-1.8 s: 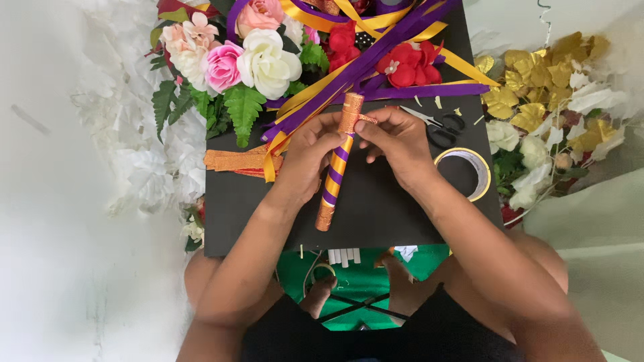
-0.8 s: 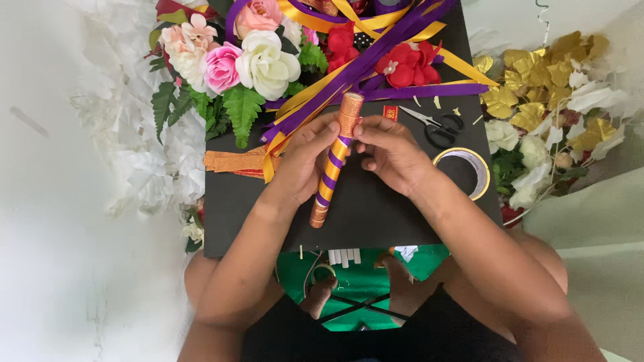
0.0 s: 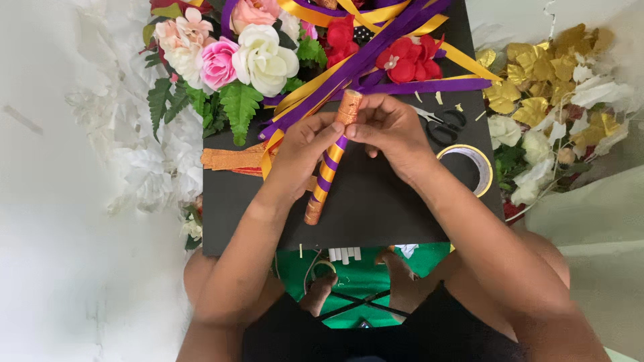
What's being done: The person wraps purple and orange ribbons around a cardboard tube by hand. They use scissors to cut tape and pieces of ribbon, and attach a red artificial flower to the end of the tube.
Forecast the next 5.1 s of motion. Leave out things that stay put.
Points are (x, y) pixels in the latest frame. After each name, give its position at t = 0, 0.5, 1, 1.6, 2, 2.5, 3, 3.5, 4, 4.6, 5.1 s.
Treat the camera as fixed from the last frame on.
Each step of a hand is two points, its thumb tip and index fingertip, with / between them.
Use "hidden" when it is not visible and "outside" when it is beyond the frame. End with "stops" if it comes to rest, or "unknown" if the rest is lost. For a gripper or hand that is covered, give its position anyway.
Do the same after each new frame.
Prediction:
purple and orange ribbon-wrapped tube: (333, 158) (316, 145) (313, 150) (336, 164) (338, 170) (343, 173) (348, 174) (350, 174) (358, 183) (346, 178) (340, 171)
thin sliver of tape: (300, 250) (300, 250) (335, 199) (378, 136) (370, 140) (367, 137) hidden hidden hidden hidden hidden
left hand: (347, 120)/(353, 119) (321, 112)/(327, 114) (314, 109)/(330, 108) (346, 121)/(348, 119) (353, 127)/(352, 121) (361, 136)/(358, 126) (366, 140)/(362, 127) (369, 139)/(366, 129) (365, 150)/(376, 147) (355, 133)/(374, 137) (343, 123)/(356, 123)
right hand: (342, 132)/(353, 108) (322, 230)/(345, 231) (296, 244)/(299, 242) (383, 146)/(379, 138) (372, 145)/(373, 137) (372, 136)/(369, 144) (379, 140)/(376, 146) (380, 138)/(381, 146) (370, 157)/(368, 112) (431, 103)/(370, 95) (500, 54)/(509, 41)

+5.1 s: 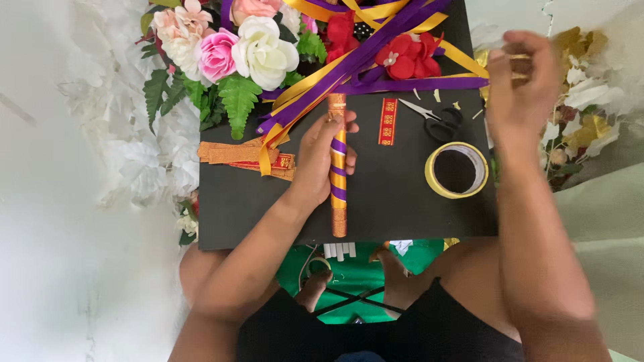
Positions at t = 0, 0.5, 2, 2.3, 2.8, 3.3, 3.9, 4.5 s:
purple and orange ribbon-wrapped tube: (338, 166) (344, 167) (359, 146) (357, 144) (353, 146) (351, 145) (357, 144) (327, 146)
small red artificial flower: (399, 57) (400, 55) (377, 92) (372, 101) (369, 113) (365, 112) (376, 106) (316, 57)
left hand: (341, 118)/(355, 118) (363, 138)/(352, 119) (371, 159)/(367, 121) (368, 155)/(364, 122) (368, 153)/(363, 121) (365, 151)/(364, 121) (368, 153)/(367, 120) (340, 124)/(328, 90)
right hand: (497, 52)/(506, 39) (428, 52)/(405, 46) (387, 93)/(397, 90) (387, 99)/(389, 98) (390, 106)/(387, 95) (382, 110)/(380, 102) (414, 115)/(382, 105) (385, 111)/(372, 106)

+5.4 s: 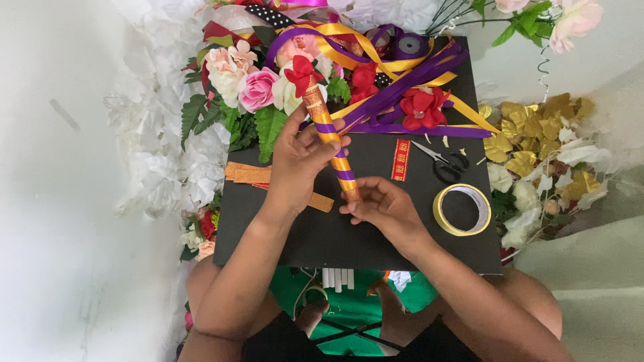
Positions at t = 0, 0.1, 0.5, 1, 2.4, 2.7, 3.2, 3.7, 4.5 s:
purple and orange ribbon-wrapped tube: (332, 147) (334, 146) (338, 142) (339, 141) (424, 84) (425, 85) (433, 82) stops
small red artificial flower: (302, 74) (302, 74) (306, 72) (305, 69) (376, 100) stops
left hand: (341, 147)/(311, 103) (341, 147)/(311, 102) (336, 147)/(313, 105) (347, 149)/(311, 100) (325, 137)/(321, 113) (326, 137)/(325, 111) (324, 143)/(324, 124) (275, 168)/(274, 178) (283, 160)/(291, 158)
right hand: (348, 207)/(349, 183) (348, 203)/(352, 185) (352, 204)/(356, 183) (351, 201)/(358, 177) (462, 76)/(458, 73) (454, 80)/(451, 70) (488, 82)/(477, 50) (513, 146)/(496, 166) (357, 314)/(371, 306)

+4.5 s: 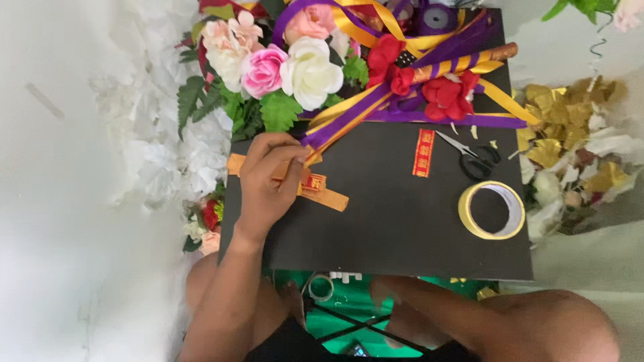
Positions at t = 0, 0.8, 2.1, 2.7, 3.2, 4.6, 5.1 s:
plain white tube: hidden hidden (353, 313) (365, 289) (419, 254) (432, 179) (432, 179)
black-handled scissors: (471, 156) (471, 156) (471, 156) (471, 156) (471, 156) (608, 134) (496, 181)
yellow tape roll: (491, 210) (491, 210) (491, 210) (491, 210) (491, 210) (484, 196) (470, 212)
left hand: (299, 151)/(309, 149) (296, 150)/(303, 148) (317, 213)/(347, 256) (372, 248)/(365, 232) (395, 260)/(402, 226) (459, 214)/(473, 221) (445, 227)/(462, 216)
right hand: (368, 307)/(382, 298) (374, 302)/(374, 285) (359, 325)/(351, 345) (359, 299)/(345, 294) (379, 286)/(367, 250) (583, 145)/(591, 116) (468, 195)/(490, 159)

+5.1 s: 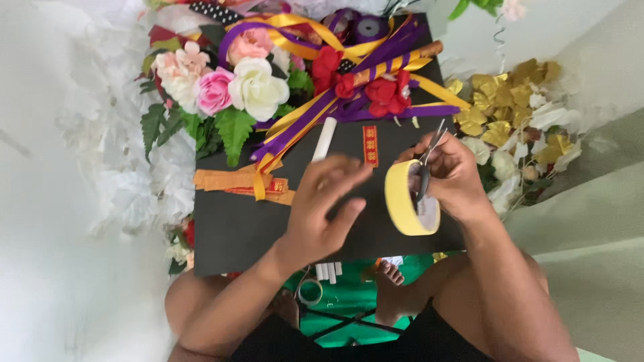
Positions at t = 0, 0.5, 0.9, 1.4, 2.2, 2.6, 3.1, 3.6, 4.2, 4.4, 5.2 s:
black-handled scissors: (426, 166) (398, 175) (382, 178) (380, 172) (374, 168) (361, 163) (404, 162) (407, 205) (386, 208) (385, 207) (415, 148)
yellow tape roll: (413, 197) (388, 196) (380, 200) (377, 194) (371, 187) (355, 186) (334, 220) (359, 198) (360, 207) (361, 210) (360, 204)
left hand: (367, 209)/(379, 197) (362, 205)/(363, 189) (346, 190)/(349, 196) (344, 186)/(345, 189) (346, 190)/(350, 189) (351, 204)/(358, 203) (324, 179)/(327, 178) (362, 175)/(355, 179) (366, 178)/(360, 185) (368, 178)/(363, 183) (332, 150)/(332, 146)
right hand: (405, 181)/(419, 148) (382, 182)/(400, 152) (371, 188)/(380, 161) (367, 185)/(376, 162) (358, 178)/(367, 158) (354, 185)/(354, 166) (390, 179)/(393, 160) (398, 230)/(404, 200) (381, 223)/(384, 199) (385, 219)/(381, 194) (392, 165)/(396, 142)

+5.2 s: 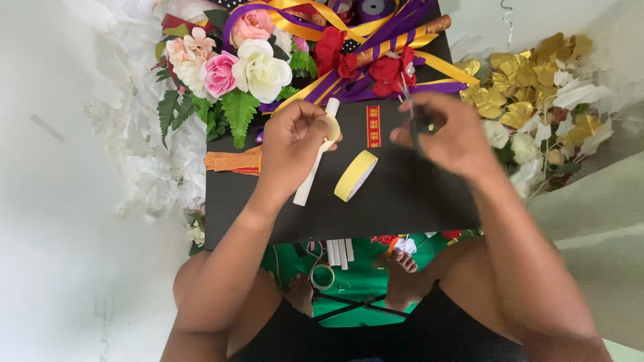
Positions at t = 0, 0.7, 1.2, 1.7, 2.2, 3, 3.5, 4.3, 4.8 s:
black-handled scissors: (414, 119) (418, 94) (382, 151) (389, 179) (364, 186) stops
yellow tape roll: (355, 175) (388, 113) stops
pale yellow piece of tape: (331, 130) (321, 155) (344, 169) (333, 160) (329, 166) (333, 167) stops
left hand: (327, 120)/(328, 118) (318, 147)/(324, 137) (347, 167)/(340, 155) (332, 162)/(336, 154) (331, 160)/(322, 156) (333, 162)/(322, 161) stops
right hand: (390, 138)/(395, 115) (406, 106)/(409, 89) (351, 156)/(363, 139) (363, 193)/(362, 173) (343, 209)/(356, 188) (346, 214)/(354, 190) (344, 211)/(348, 191) stops

